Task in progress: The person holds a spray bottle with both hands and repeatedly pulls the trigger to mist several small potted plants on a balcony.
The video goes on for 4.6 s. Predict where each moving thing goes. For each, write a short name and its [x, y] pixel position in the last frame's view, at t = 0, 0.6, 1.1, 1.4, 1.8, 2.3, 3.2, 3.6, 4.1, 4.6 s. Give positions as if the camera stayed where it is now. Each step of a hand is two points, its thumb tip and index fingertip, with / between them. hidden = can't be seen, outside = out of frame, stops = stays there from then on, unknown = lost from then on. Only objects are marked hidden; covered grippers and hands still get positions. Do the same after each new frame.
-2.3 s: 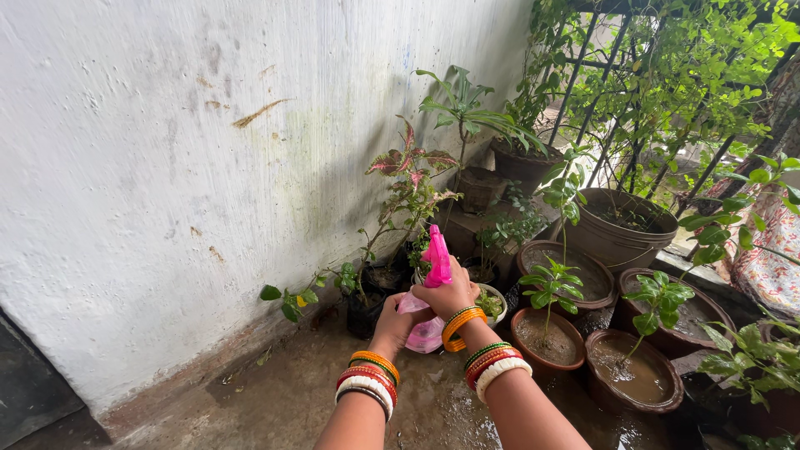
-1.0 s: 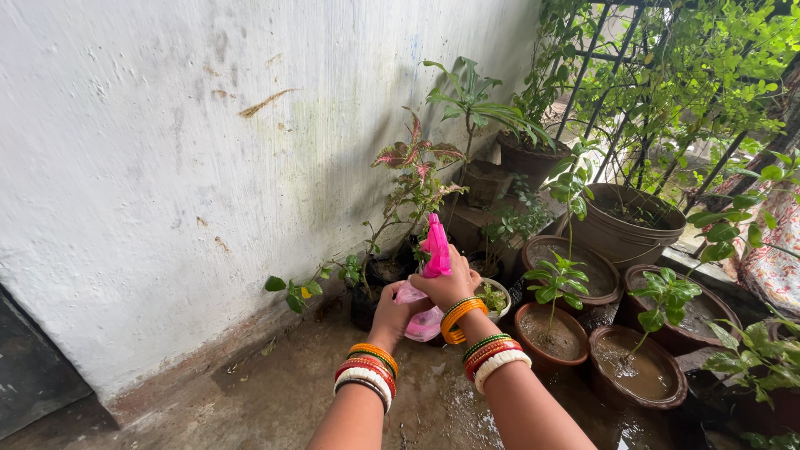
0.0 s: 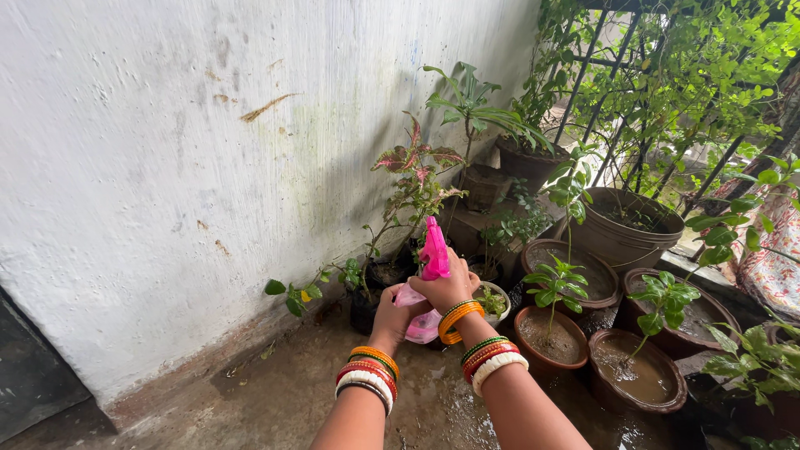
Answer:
pink spray bottle: [426, 285] [417, 280] [414, 271] [418, 272] [421, 277] [422, 279] [426, 285] [427, 294] stops
left hand: [431, 301]/[410, 287] [422, 298]/[397, 281] [413, 289]/[395, 273] [407, 282]/[390, 274] [407, 285]/[393, 280] [411, 288]/[394, 283] [417, 289]/[402, 287] [405, 292]/[417, 298] [403, 298]/[411, 308] [411, 294]/[419, 300]
right hand: [412, 283]/[423, 252] [400, 279]/[411, 247] [399, 269]/[409, 239] [402, 269]/[414, 238] [404, 272]/[417, 241] [407, 274]/[421, 247] [413, 278]/[427, 254] [412, 287]/[426, 262] [406, 298]/[418, 276] [408, 290]/[421, 266]

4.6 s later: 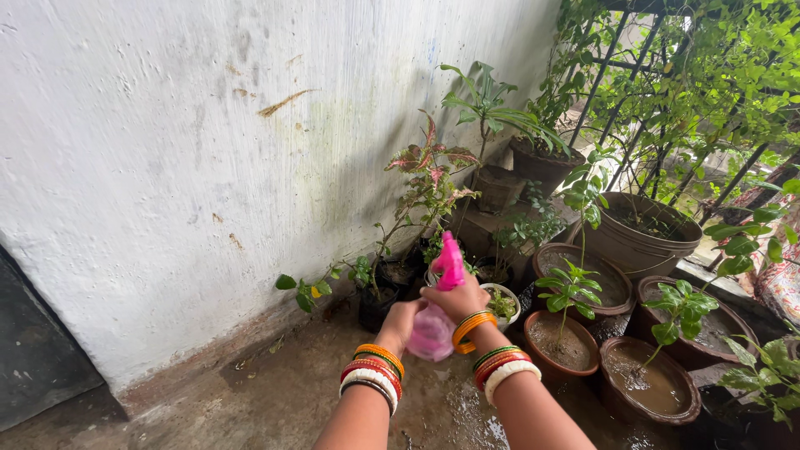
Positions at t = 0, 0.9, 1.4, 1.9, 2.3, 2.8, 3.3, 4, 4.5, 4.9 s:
pink spray bottle: [439, 300] [456, 284] [458, 282] [464, 275] [467, 275] [470, 275] [468, 277] [449, 301] [461, 298] [460, 297]
left hand: [425, 295]/[432, 302] [429, 287]/[430, 285] [428, 288]/[430, 285] [426, 286]/[430, 282] [426, 287]/[433, 284] [431, 287]/[434, 285] [431, 288]/[434, 286] [424, 301]/[431, 316] [431, 300]/[439, 309] [432, 300]/[438, 309]
right hand: [423, 292]/[436, 268] [445, 271]/[458, 253] [449, 270]/[461, 251] [455, 262]/[469, 243] [459, 261]/[472, 245] [461, 260]/[475, 243] [458, 263]/[473, 243] [439, 292]/[451, 280] [452, 285]/[464, 276] [452, 284]/[465, 279]

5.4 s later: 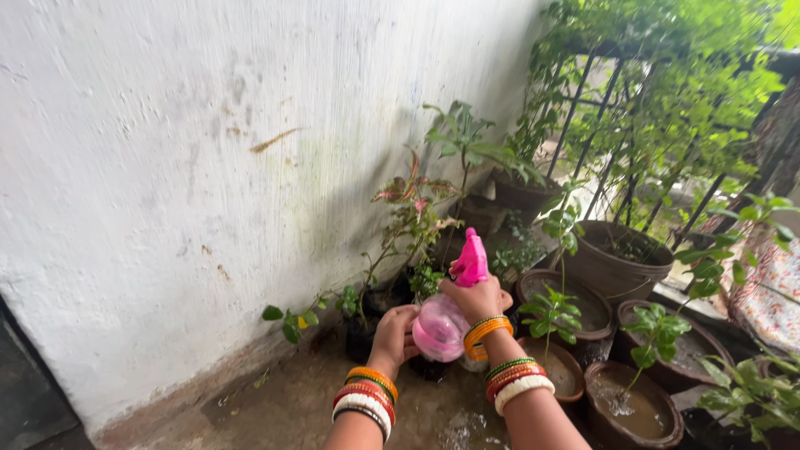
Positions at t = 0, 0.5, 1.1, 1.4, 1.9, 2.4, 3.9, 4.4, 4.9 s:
pink spray bottle: [454, 299] [478, 297] [519, 265] [506, 246] [495, 249] [510, 234] [498, 224] [501, 235] [505, 246]
left hand: [414, 306]/[418, 308] [451, 324]/[440, 307] [536, 322]/[480, 240] [522, 287]/[474, 232] [516, 286]/[487, 246] [536, 273]/[497, 235] [526, 263]/[469, 226] [528, 278]/[475, 238] [529, 282]/[476, 243]
right hand: [442, 284]/[454, 269] [465, 283]/[478, 256] [497, 256]/[523, 215] [491, 238]/[514, 198] [478, 244]/[494, 216] [491, 226]/[499, 209] [479, 223]/[495, 209] [480, 234]/[499, 221] [484, 243]/[502, 233]

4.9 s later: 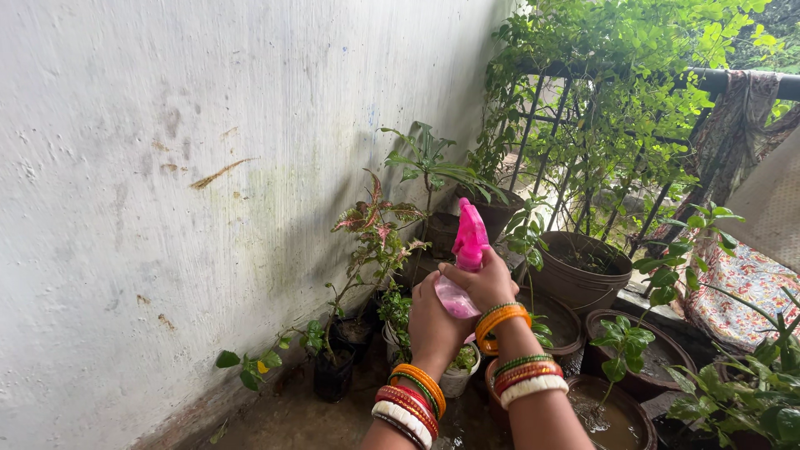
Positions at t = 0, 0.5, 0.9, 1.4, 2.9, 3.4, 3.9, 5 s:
pink spray bottle: [464, 273] [467, 290] [469, 292] [479, 294] [499, 306] [498, 326] [491, 337] [491, 339]
left hand: [488, 310]/[434, 271] [486, 331]/[443, 281] [489, 333]/[447, 283] [499, 335]/[456, 285] [521, 349]/[482, 298] [511, 361]/[482, 326] [504, 372]/[480, 336] [500, 382]/[472, 333]
right hand: [443, 270]/[461, 258] [446, 283]/[464, 269] [446, 289]/[466, 265] [454, 289]/[475, 266] [474, 301]/[496, 276] [476, 317]/[496, 296] [474, 330]/[497, 313] [477, 331]/[497, 314]

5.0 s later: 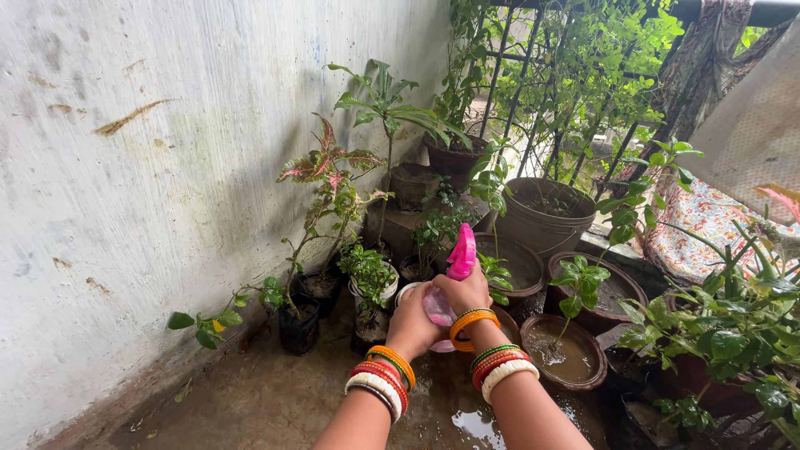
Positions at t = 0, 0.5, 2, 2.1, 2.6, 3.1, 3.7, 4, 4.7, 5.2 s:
pink spray bottle: [451, 288] [452, 288] [435, 290] [436, 290] [450, 279] stops
right hand: [438, 281]/[458, 262] [437, 280]/[460, 262] [419, 286]/[441, 266] [420, 285]/[442, 263] [438, 271]/[457, 252] stops

